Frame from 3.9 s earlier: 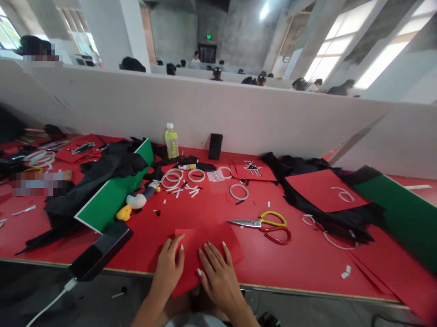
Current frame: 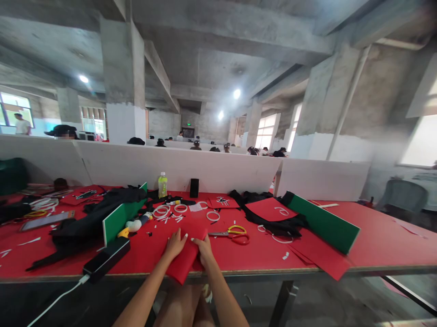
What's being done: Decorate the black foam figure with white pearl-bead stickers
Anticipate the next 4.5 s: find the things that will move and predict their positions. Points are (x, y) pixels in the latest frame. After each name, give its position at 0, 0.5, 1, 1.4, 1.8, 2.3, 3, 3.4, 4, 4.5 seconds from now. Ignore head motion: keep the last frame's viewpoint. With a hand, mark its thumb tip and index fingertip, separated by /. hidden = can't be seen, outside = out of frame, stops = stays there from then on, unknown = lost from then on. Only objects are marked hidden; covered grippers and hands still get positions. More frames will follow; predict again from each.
red paper sheet: (186, 254) (194, 220) (195, 226) (192, 231) (193, 217) (191, 198) (189, 200) stops
left hand: (186, 234)/(183, 229) (188, 204)/(186, 201) (185, 209)/(186, 208) (181, 217)/(182, 217) (185, 201)/(185, 200) (190, 181)/(190, 178) (193, 185)/(193, 185) stops
right hand: (193, 239)/(197, 231) (201, 217)/(206, 206) (200, 219)/(202, 214) (197, 225)/(199, 221) (198, 214)/(199, 210) (206, 177)/(208, 172) (197, 183)/(194, 180) stops

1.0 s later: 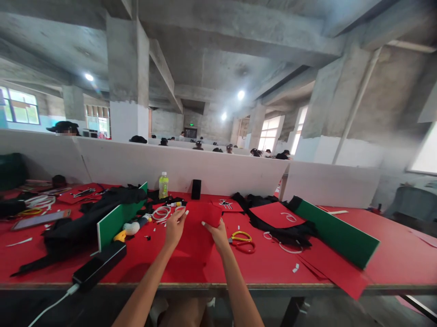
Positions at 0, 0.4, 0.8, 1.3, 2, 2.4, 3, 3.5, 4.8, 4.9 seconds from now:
red paper sheet: (197, 231) (194, 237) (195, 221) (194, 200) (191, 203) stops
left hand: (187, 212)/(188, 211) (182, 221)/(183, 221) (187, 204)/(187, 203) (193, 181)/(193, 179) (195, 187)/(196, 186) (195, 188)/(195, 186) (196, 190)/(197, 186) (196, 190)/(196, 188) (195, 187)/(197, 181) (195, 187)/(198, 180)
right hand: (203, 223)/(205, 219) (200, 230)/(202, 226) (201, 218)/(202, 214) (210, 178)/(212, 173) (200, 185)/(196, 181) (202, 182)/(199, 183) (201, 185)/(198, 184) (201, 185)/(197, 183) stops

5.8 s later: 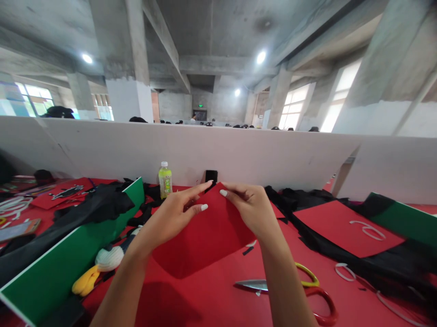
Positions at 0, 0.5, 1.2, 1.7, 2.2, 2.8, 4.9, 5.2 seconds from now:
red paper sheet: (205, 233) (203, 203) (196, 201) (199, 200) (199, 258) (188, 315) outside (168, 322)
left hand: (205, 202)/(210, 180) (166, 185)/(173, 176) (157, 180)/(159, 174) (159, 179)/(154, 167) unknown
right hand: (224, 189)/(215, 181) (238, 175)/(240, 169) (233, 173)/(239, 168) (237, 171)/(242, 168) (236, 222)/(225, 213) (223, 281)/(203, 275) (165, 308)/(174, 286) (167, 309)/(177, 286)

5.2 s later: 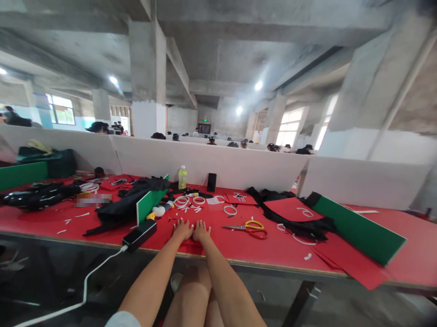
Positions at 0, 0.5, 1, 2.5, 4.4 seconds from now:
red paper sheet: (191, 238) (192, 241) (195, 241) (204, 239) (202, 240)
right hand: (191, 230)/(195, 225) (192, 234)/(197, 225) (202, 234)/(208, 226) (201, 232)/(204, 228) (243, 238)/(246, 237)

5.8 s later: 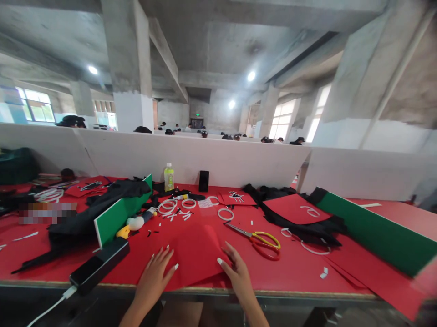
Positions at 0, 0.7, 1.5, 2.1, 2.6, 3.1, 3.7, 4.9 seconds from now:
red paper sheet: (196, 257) (203, 258) (203, 270) (204, 268) (205, 270) (206, 272) (202, 270) (198, 244)
thin dark pen: hidden hidden hidden hidden hidden (161, 207) (166, 233) hidden
left hand: (174, 266)/(174, 251) (170, 271)/(166, 256) (141, 233)/(136, 231) (143, 232)/(138, 227) (141, 229)/(140, 225) (161, 203)/(156, 199) (171, 221)/(171, 215) (201, 257)/(203, 246)
right hand: (220, 259)/(223, 243) (228, 268)/(228, 260) (225, 270)/(229, 272) (229, 264)/(231, 268) (225, 269)/(229, 270) (226, 268)/(230, 271) (226, 272)/(229, 272) (213, 223)/(214, 223)

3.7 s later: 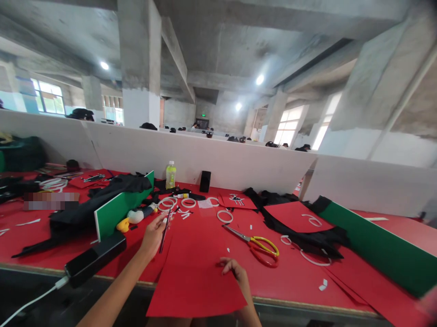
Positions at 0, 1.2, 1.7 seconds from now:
red paper sheet: (198, 271) (196, 245) (192, 251)
left hand: (170, 219)/(170, 213) (197, 258)/(201, 247) (186, 278)/(199, 259)
right hand: (222, 275)/(224, 276) (212, 224)/(213, 224) (207, 230)/(205, 232)

